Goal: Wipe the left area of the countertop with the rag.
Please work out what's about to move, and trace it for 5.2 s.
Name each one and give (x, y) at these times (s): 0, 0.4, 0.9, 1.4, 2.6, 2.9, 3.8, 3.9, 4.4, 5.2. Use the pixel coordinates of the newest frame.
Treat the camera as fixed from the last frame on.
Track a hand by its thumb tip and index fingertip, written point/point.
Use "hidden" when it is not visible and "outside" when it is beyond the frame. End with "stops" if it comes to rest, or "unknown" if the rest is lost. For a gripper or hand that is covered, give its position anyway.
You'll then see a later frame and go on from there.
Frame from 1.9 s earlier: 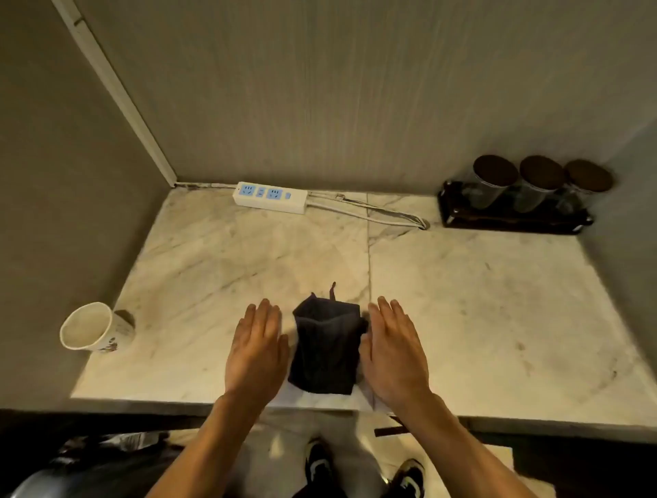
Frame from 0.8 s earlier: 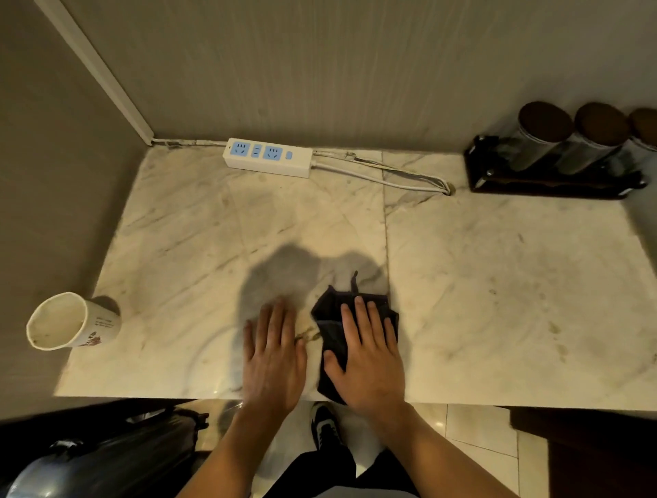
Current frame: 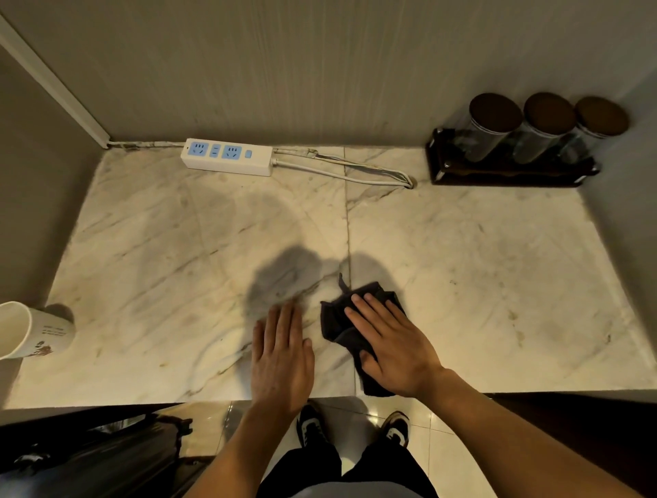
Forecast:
dark gray rag: (365, 334) (366, 305) (364, 263) (363, 228) (391, 234) (398, 255) (414, 325) (416, 333) (428, 343) (421, 280)
left hand: (305, 338)/(292, 306) (326, 319)/(312, 289) (334, 313)/(316, 284) (336, 314)/(318, 286) (335, 313)/(318, 284) (335, 312)/(316, 281) (336, 311)/(318, 282) (337, 310)/(320, 282) (363, 306)/(345, 281) (370, 308)/(345, 282)
right hand: (359, 349)/(351, 305) (360, 319)/(353, 278) (358, 275)/(353, 239) (353, 235)/(355, 202) (374, 236)/(400, 212) (379, 254)/(406, 228) (392, 329)/(418, 296) (394, 337)/(417, 302) (422, 361)/(413, 314) (418, 295)/(407, 255)

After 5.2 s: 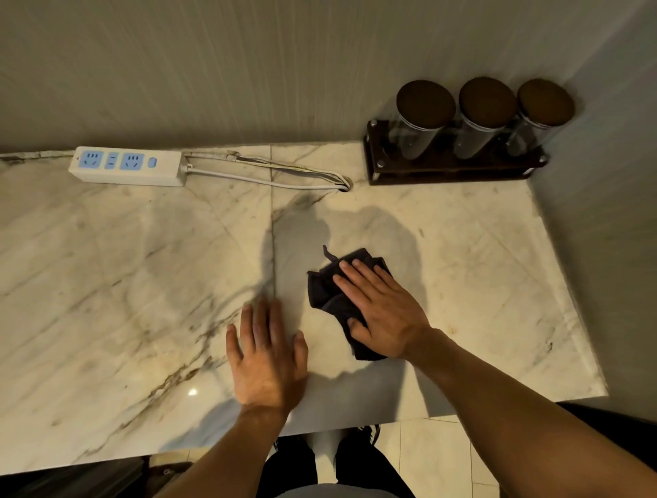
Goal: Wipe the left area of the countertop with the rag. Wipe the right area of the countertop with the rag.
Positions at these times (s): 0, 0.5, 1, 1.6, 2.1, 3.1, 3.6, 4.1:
dark gray rag: (352, 300) (350, 259) (356, 230) (374, 240) (383, 282) (396, 362) (400, 350) (397, 295)
left hand: (296, 335)/(270, 306) (298, 336)/(270, 304) (297, 335)/(269, 309) (298, 335)/(271, 307) (297, 335)/(271, 309) (310, 330)/(297, 300) (328, 324)/(306, 297) (328, 325)/(305, 296)
right hand: (350, 316)/(339, 271) (341, 274)/(338, 232) (338, 234)/(349, 198) (355, 239)/(384, 215) (362, 280)/(393, 253) (382, 371)/(394, 325) (397, 367)/(389, 318) (394, 310)/(388, 268)

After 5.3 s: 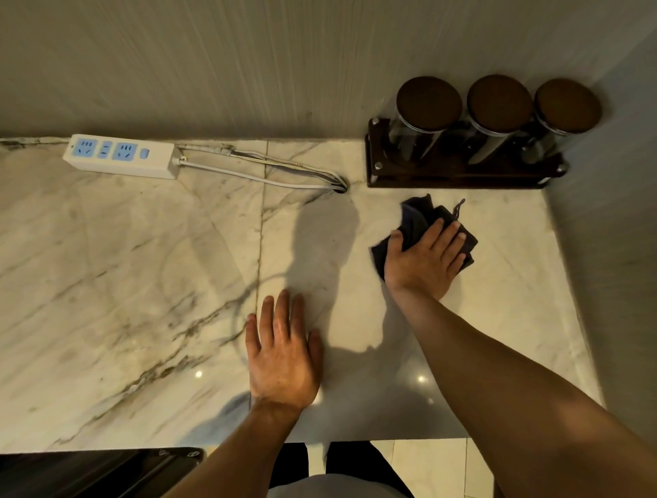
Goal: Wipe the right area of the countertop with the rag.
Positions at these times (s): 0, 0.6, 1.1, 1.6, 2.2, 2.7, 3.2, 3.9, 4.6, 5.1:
dark gray rag: (423, 239) (430, 287) (431, 336) (427, 378) (442, 387) (448, 355) (447, 301) (456, 238) (478, 253) (485, 319)
left hand: (313, 333)/(291, 301) (311, 332)/(291, 301) (313, 332)/(291, 299) (313, 335)/(298, 305) (368, 345)/(351, 311) (380, 340)/(354, 305) stops
right hand: (401, 233)/(446, 220) (409, 279)/(457, 268) (411, 328)/(459, 317) (404, 370)/(450, 348) (435, 404)/(436, 349) (443, 371)/(439, 320) (442, 316)/(438, 269) (440, 239)/(456, 204) (462, 249)/(502, 233) (468, 316)/(510, 298)

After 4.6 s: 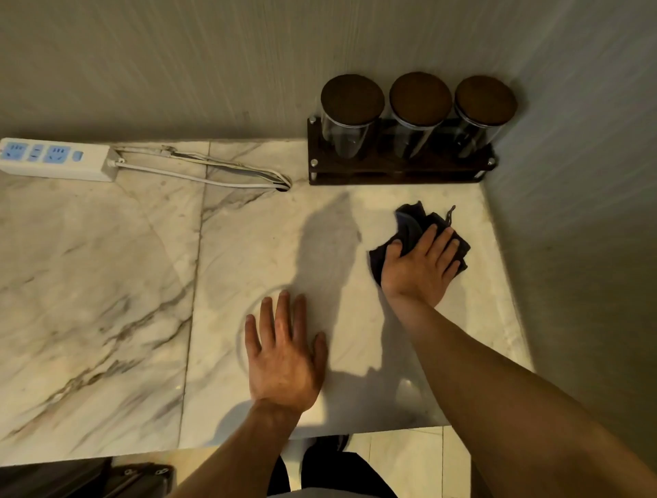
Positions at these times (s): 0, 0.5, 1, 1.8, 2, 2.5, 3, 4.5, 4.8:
dark gray rag: (418, 246) (423, 310) (433, 370) (442, 316) (439, 282) (447, 222) (457, 228) (501, 399) (480, 430)
left hand: (319, 334)/(295, 301) (319, 335)/(296, 300) (318, 334)/(297, 300) (337, 326)/(312, 292) (337, 327)/(311, 296) (334, 324)/(312, 295) (333, 328)/(311, 293) (313, 343)/(303, 307) (298, 387)/(295, 349)
right hand: (401, 242)/(439, 225) (406, 308)/(447, 288) (413, 370)/(442, 330) (440, 333)/(431, 284) (436, 296)/(429, 252) (432, 222)/(447, 191) (443, 230)/(470, 205) (497, 411)/(517, 378) (478, 440)/(500, 405)

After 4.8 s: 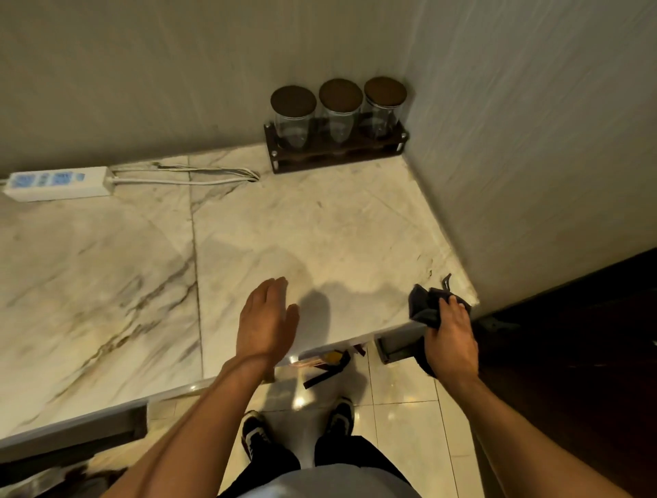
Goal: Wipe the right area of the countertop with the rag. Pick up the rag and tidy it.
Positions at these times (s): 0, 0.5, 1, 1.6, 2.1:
dark gray rag: (433, 316) (341, 372) (274, 364) (156, 351) (134, 338)
left hand: (291, 309)/(284, 284) (298, 305)/(301, 290) (225, 330)/(238, 324) (103, 348)/(122, 340) (98, 378)/(101, 366)
right hand: (432, 322)/(443, 296) (340, 362)/(331, 336) (259, 345)/(254, 360) (193, 346)/(176, 321) (165, 301)/(150, 279)

